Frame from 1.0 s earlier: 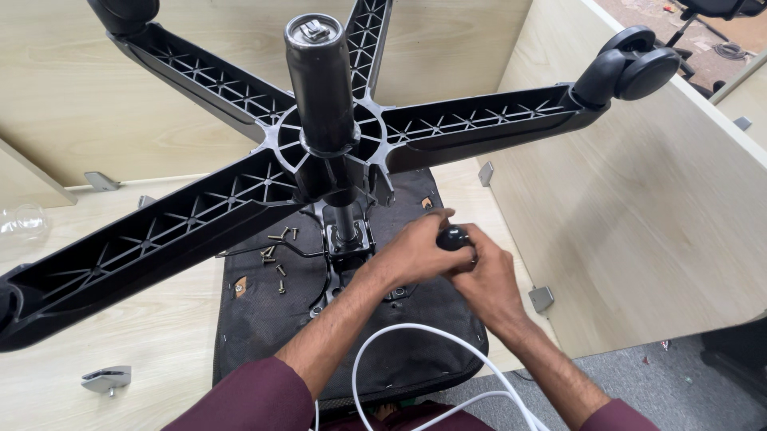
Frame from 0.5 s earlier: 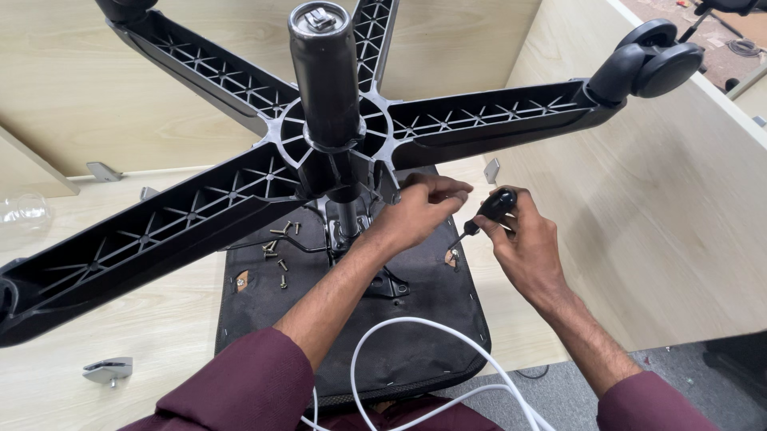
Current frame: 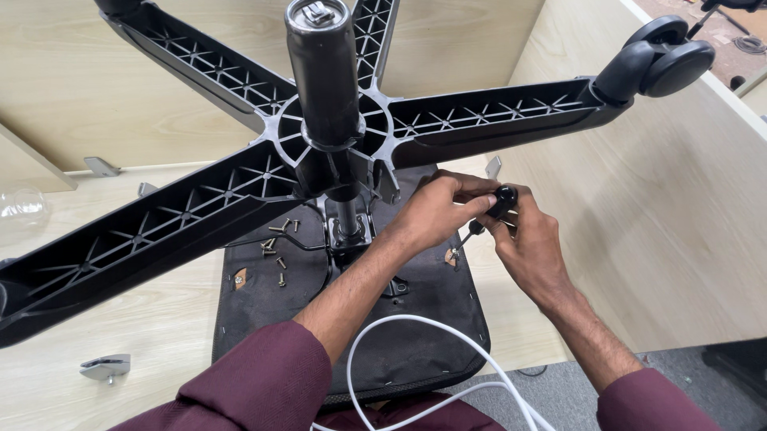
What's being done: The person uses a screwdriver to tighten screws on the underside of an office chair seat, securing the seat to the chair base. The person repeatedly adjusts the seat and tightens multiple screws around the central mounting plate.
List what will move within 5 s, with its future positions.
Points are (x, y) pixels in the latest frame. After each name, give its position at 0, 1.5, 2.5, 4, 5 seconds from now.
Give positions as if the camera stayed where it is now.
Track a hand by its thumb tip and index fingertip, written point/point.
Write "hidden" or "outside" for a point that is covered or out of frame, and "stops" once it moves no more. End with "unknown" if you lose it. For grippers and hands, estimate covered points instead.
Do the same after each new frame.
left hand: (491, 202)/(492, 186) (497, 205)/(489, 182) (494, 196)/(504, 179) (490, 201)/(503, 176) (501, 198)/(503, 166)
right hand: (489, 216)/(498, 197) (491, 212)/(492, 187) (486, 212)/(499, 158) (482, 216)/(496, 180) (481, 223)/(494, 187)

